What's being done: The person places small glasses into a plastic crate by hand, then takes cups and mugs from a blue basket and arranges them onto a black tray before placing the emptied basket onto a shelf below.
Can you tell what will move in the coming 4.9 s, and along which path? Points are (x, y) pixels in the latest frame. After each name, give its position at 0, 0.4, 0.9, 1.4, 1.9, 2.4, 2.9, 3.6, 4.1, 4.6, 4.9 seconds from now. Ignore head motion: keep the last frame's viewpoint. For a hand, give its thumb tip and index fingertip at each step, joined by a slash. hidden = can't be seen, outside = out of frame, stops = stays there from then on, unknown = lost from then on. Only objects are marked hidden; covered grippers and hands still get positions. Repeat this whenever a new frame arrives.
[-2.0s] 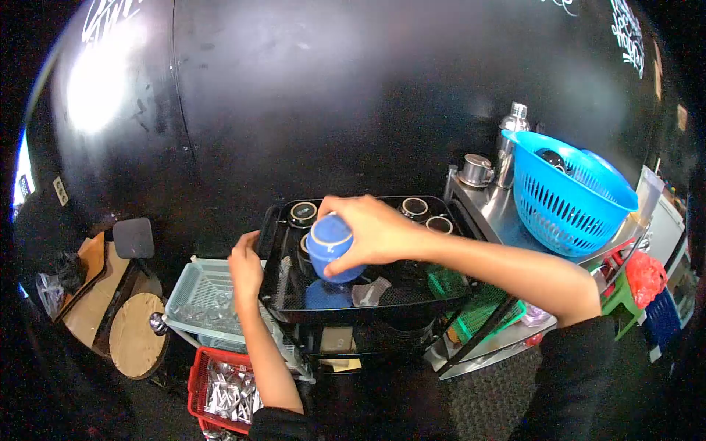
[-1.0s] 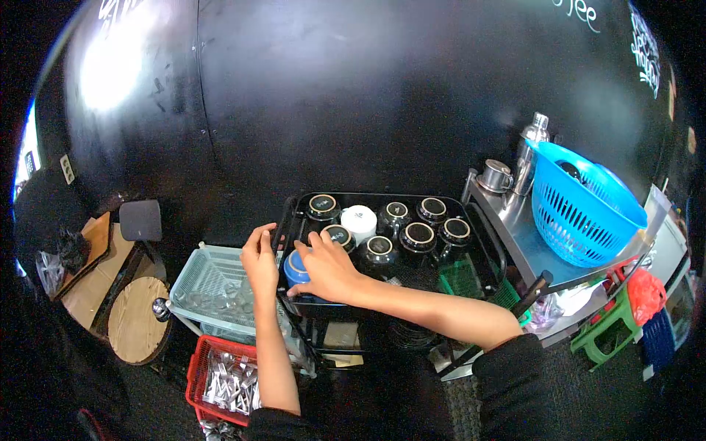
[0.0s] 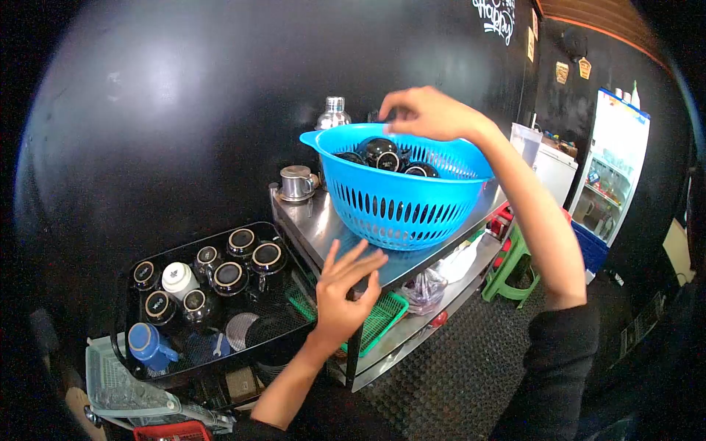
round black cup: (381, 154) (380, 158) (372, 152) (380, 152) (377, 81) (181, 224) (256, 306) (262, 316) (267, 312) stops
left hand: (382, 277)/(384, 254) (373, 282)/(385, 261) (375, 283)/(384, 268) (375, 282)/(383, 270) (376, 286)/(385, 275) (170, 305)/(160, 277) (219, 336)/(219, 310) (237, 357)/(227, 326) (239, 357)/(227, 318) (364, 311)/(369, 284) (358, 304)/(366, 288)
right hand: (387, 133)/(385, 118) (389, 180)/(357, 144) (382, 171)/(356, 150) (390, 176)/(370, 133) (389, 104)/(374, 53) (205, 239)/(229, 176) (257, 305)/(257, 272) (266, 331)/(252, 302) (255, 309)/(231, 253) (358, 179)/(343, 155) (345, 187)/(328, 158)

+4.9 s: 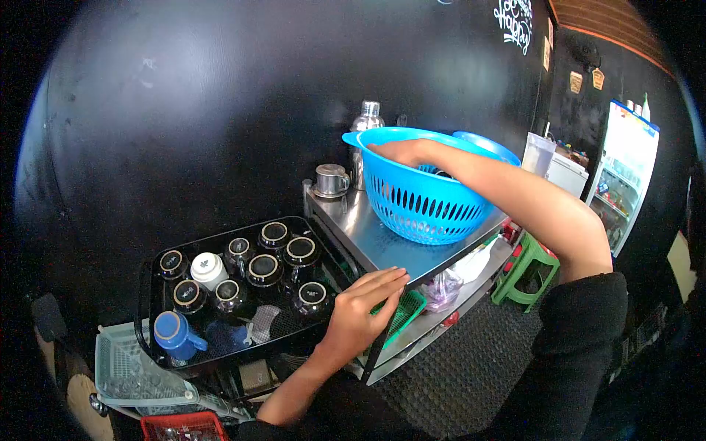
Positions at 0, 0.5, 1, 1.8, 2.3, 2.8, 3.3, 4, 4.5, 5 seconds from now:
round black cup: hidden (386, 96) (274, 291) (264, 320) (261, 323) (271, 323) (262, 320) stops
left hand: (398, 292)/(406, 278) (397, 294)/(406, 276) (198, 273)/(211, 258) (233, 319)/(231, 303) (226, 324)/(227, 294) (227, 314)/(228, 302) (236, 308)/(235, 310) (410, 290)/(414, 270) stops
right hand: (379, 186)/(362, 158) (385, 128)/(389, 60) (280, 334)/(266, 245) (295, 326)/(239, 309) (293, 328)/(242, 314) (294, 325)/(246, 332) (289, 328)/(241, 319) (421, 195)/(404, 188) (413, 195)/(405, 195) (412, 182)/(409, 186)

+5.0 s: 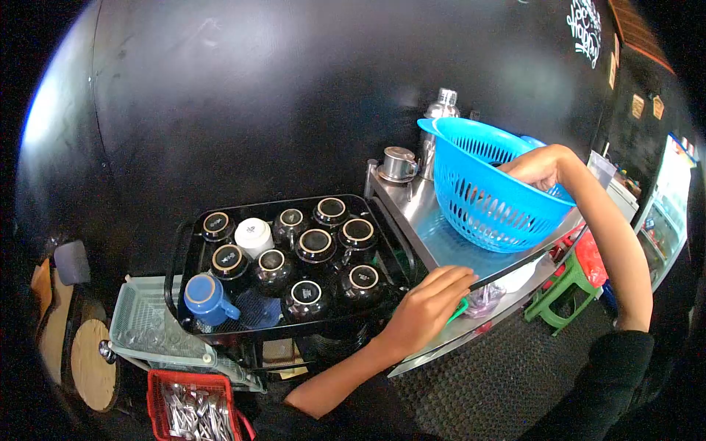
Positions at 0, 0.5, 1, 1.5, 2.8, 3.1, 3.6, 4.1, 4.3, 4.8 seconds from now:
round black cup: hidden (522, 175) (527, 74) (252, 281) (247, 308) stops
left hand: (466, 295)/(473, 276) (451, 312)/(458, 269) (215, 316)/(217, 282) (223, 306)/(221, 279) (221, 323)/(220, 302) (221, 325)/(222, 309) (299, 314)/(298, 280) (469, 291)/(477, 280) (466, 291)/(476, 283) (462, 295)/(479, 283)
right hand: (487, 181)/(480, 184) (488, 170)/(484, 176) (504, 75)/(519, 46) (247, 313)/(234, 255) (271, 327)/(224, 314) (277, 325)/(226, 319) (354, 314)/(332, 292) (502, 164)/(479, 142) (482, 196)/(457, 176) (470, 201)/(442, 185)

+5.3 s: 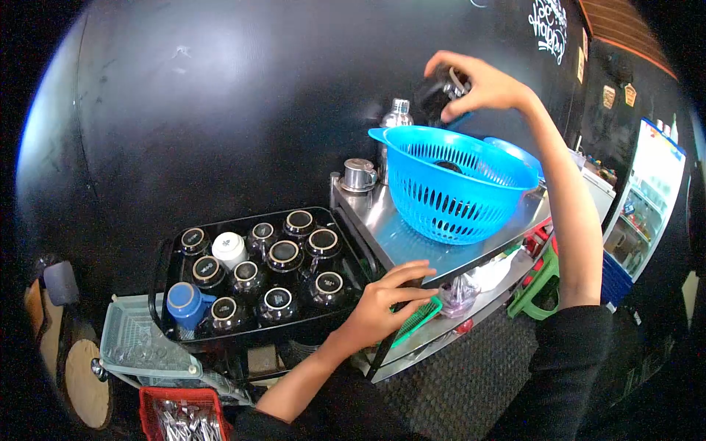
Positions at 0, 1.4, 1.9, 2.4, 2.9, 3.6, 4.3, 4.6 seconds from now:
small black mug: (440, 95) (92, 307) (126, 323) (136, 334) stops
round black cup: (448, 169) (448, 169) (448, 169) (448, 169) (448, 169) (448, 169) (454, 162) (456, 130)
left hand: (425, 302)/(437, 290) (110, 302)/(88, 290) (136, 319)/(118, 313) (145, 334)/(122, 318) (113, 263)/(97, 254) (426, 250)/(427, 255) (416, 250)/(418, 254) (417, 249)/(420, 248)
right hand: (450, 116)/(433, 79) (130, 333)/(115, 292) (154, 345)/(145, 316) (150, 341)/(147, 318) (167, 340)/(163, 328) (451, 154)/(443, 146) (445, 154)/(445, 156) (442, 112)/(447, 128)

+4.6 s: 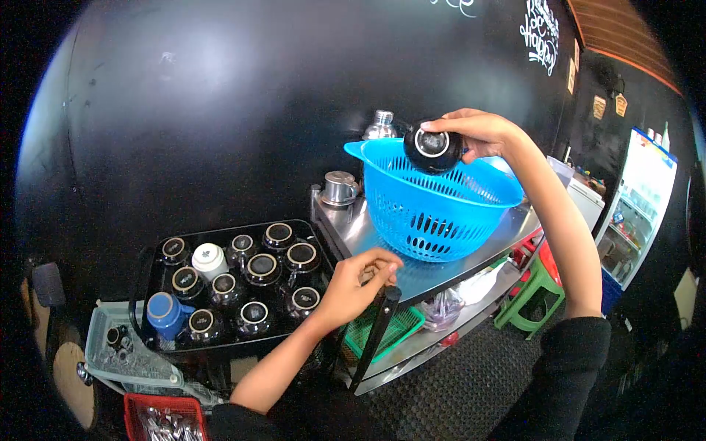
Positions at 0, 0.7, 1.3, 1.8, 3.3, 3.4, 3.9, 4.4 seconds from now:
round black cup: (432, 147) (137, 243) (97, 322) hidden hidden hidden hidden hidden
left hand: (394, 266)/(398, 265) (119, 255)/(116, 215) (78, 319)/(82, 330) (117, 310)/(120, 313) (214, 278)/(205, 246) (294, 291)/(289, 259) (395, 306)/(400, 293) (394, 307)/(400, 293)
right hand: (423, 125)/(429, 141) (127, 208)/(145, 219) (82, 308)/(95, 312) (107, 320)/(108, 315) (250, 167)/(265, 147) (352, 119)/(357, 107) (428, 232)/(418, 220) (435, 220)/(414, 208)

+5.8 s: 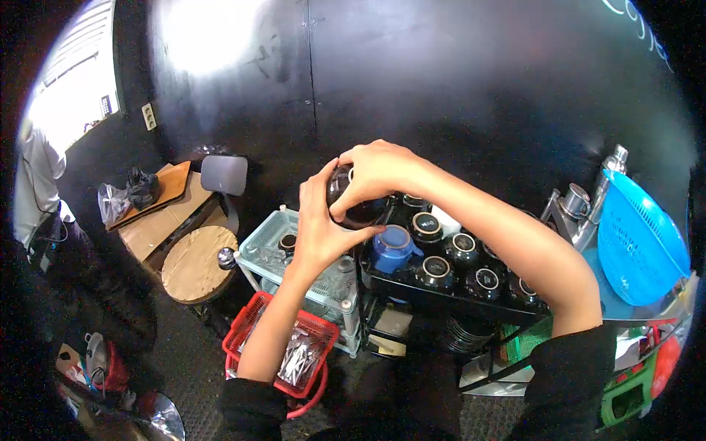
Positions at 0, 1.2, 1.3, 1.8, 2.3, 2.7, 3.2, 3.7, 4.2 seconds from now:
round black cup: (355, 196) (319, 226) (318, 228) (317, 236) hidden hidden hidden hidden hidden
blue plastic colander basket: (642, 240) (642, 240) (642, 240) (642, 240) (642, 240) (642, 240) (648, 248) (634, 378) (580, 391)
left hand: (378, 229)/(334, 160) (331, 238)/(308, 218) (331, 240)/(308, 221) (327, 247)/(307, 229) (370, 176)/(358, 153) (568, 314)/(589, 278) (594, 322)/(604, 304) (596, 322)/(606, 305) (599, 331)/(607, 308)
right hand: (343, 215)/(345, 172) (344, 229)/(342, 221) (345, 229)/(342, 222) (345, 230)/(345, 224) (386, 205)/(397, 181) (653, 289)/(683, 269) (642, 315)/(666, 314) unknown

